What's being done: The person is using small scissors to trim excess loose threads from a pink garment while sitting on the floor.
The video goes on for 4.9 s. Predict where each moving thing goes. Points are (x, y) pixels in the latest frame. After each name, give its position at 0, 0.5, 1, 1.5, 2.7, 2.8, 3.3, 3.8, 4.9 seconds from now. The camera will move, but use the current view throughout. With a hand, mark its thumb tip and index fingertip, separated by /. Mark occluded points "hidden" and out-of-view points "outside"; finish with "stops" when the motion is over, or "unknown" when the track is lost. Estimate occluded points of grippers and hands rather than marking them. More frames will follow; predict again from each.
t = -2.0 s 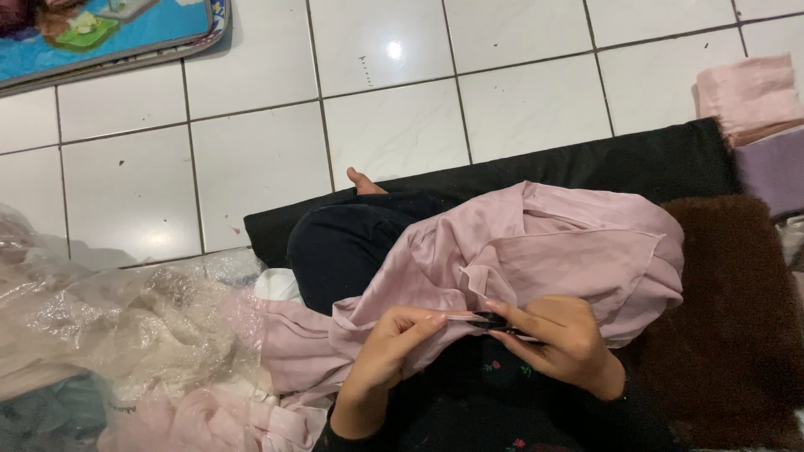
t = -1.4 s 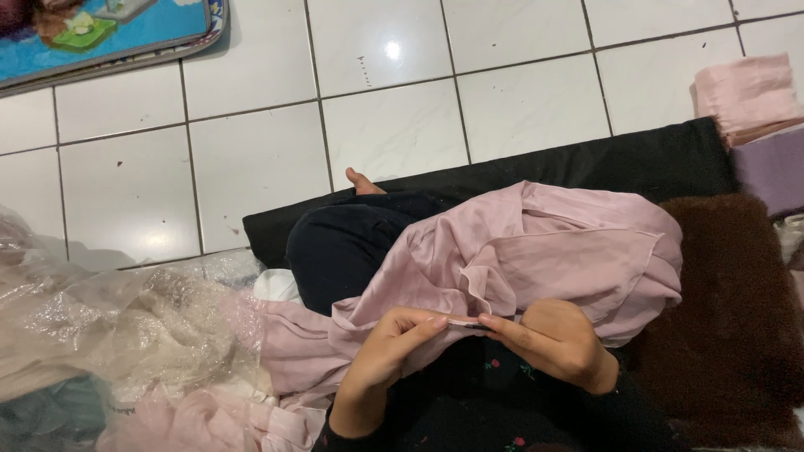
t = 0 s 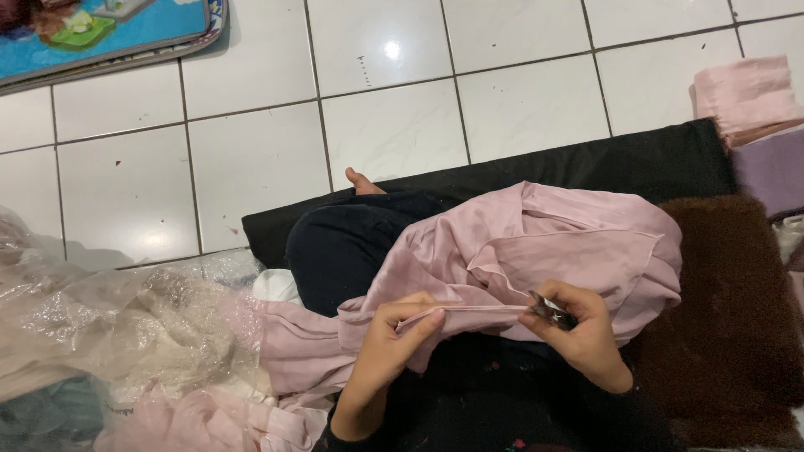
pink garment: (515, 257) (515, 257) (515, 256) (511, 258) (503, 263) stops
small black thread scissors: (550, 313) (503, 315) (483, 317) (477, 321) (506, 306) (520, 300) (551, 294) (501, 319) (469, 319)
left hand: (441, 317)/(449, 325) (438, 310)/(466, 303) (439, 316)/(463, 318) (440, 318)/(470, 315) (446, 324)/(458, 318) (443, 327)/(441, 331) (438, 318)/(437, 313) (424, 310)/(462, 305) (433, 311)/(454, 319)
right hand: (520, 320)/(530, 319) (495, 326)/(496, 289) (492, 320)/(486, 308) (492, 322)/(486, 315) (484, 318)/(483, 314) (493, 309)/(488, 302) (523, 298)/(522, 299) (492, 332)/(490, 296) (485, 320)/(478, 312)

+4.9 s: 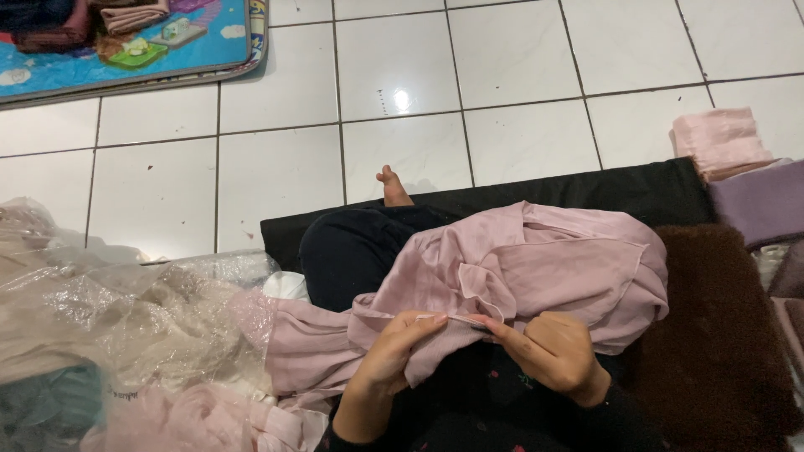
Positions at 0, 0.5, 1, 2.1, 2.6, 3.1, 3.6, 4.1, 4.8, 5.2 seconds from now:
small black thread scissors: (479, 325) (483, 328) (491, 327) (478, 329) (479, 331) (526, 321) (518, 325) (556, 307) (495, 320) (486, 323)
left hand: (441, 318)/(461, 328) (440, 319)/(459, 329) (446, 322)/(456, 341) (451, 328)/(475, 332) (451, 328)/(480, 327) (443, 323)/(459, 333) (448, 327)/(457, 346) (449, 330)/(447, 332) (436, 314)/(459, 317) (436, 316)/(452, 329)
right hand: (494, 327)/(488, 316) (500, 331)/(492, 318) (495, 334)/(491, 306) (496, 331)/(485, 318) (497, 332)/(486, 322) (481, 346)/(506, 288) (474, 343)/(478, 311) (520, 314)/(517, 313) (486, 334)/(489, 300) (492, 332)/(493, 309)

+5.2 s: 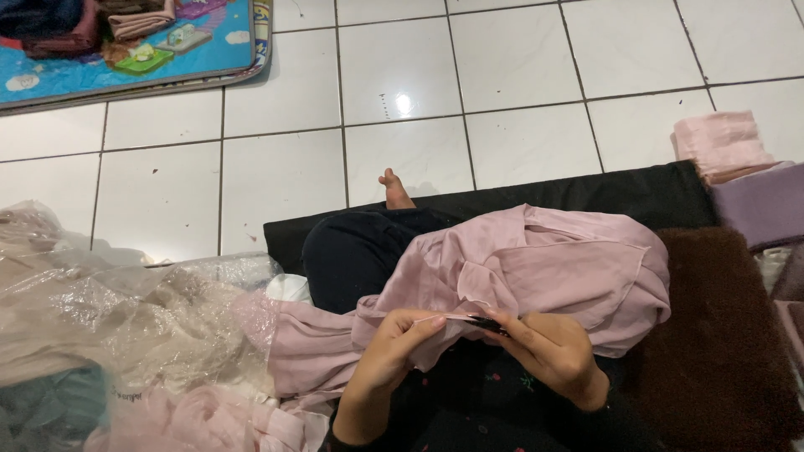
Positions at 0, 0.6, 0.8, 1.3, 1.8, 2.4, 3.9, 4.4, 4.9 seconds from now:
small black thread scissors: (487, 325) (485, 329) (483, 329) (538, 324) (526, 327) (486, 327) stops
left hand: (437, 319)/(454, 332) (440, 321)/(462, 329) (439, 321)/(455, 336) (455, 331)/(465, 323) (436, 313)/(457, 316) (444, 319)/(446, 347) (441, 319)/(450, 346) (446, 320)/(451, 348) (452, 328)/(472, 333)
right hand: (493, 335)/(494, 312) (495, 334)/(492, 314) (494, 335)/(493, 320) (505, 328)/(510, 331) (500, 346)/(504, 302) (492, 332)/(498, 315) stops

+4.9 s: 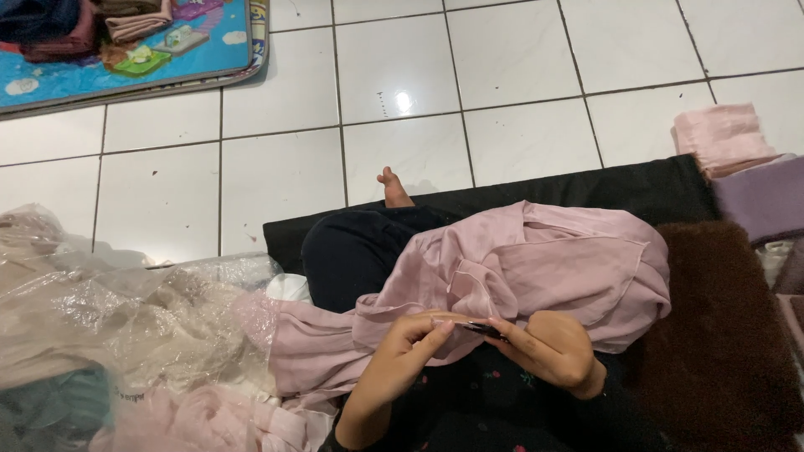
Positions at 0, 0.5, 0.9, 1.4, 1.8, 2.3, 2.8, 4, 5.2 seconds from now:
small black thread scissors: (484, 329) (484, 328) (484, 330) (479, 327) (522, 316) (488, 336) (479, 335) stops

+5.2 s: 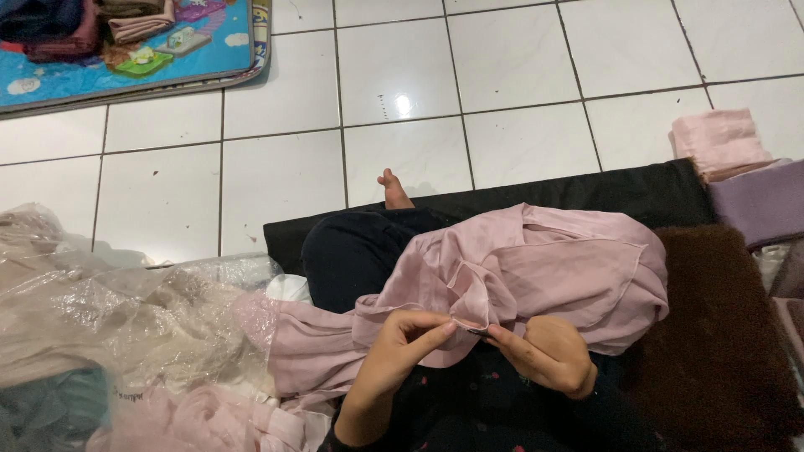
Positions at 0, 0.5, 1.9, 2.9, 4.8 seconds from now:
pink garment: (511, 272) (509, 273) (511, 273) (510, 273) (505, 288)
small black thread scissors: (479, 331) (491, 334) (477, 330) (480, 328) (617, 326)
right hand: (496, 334)/(490, 324) (494, 338)/(496, 316) (492, 336)/(487, 323) (493, 331)/(490, 313) (602, 350)/(594, 325)

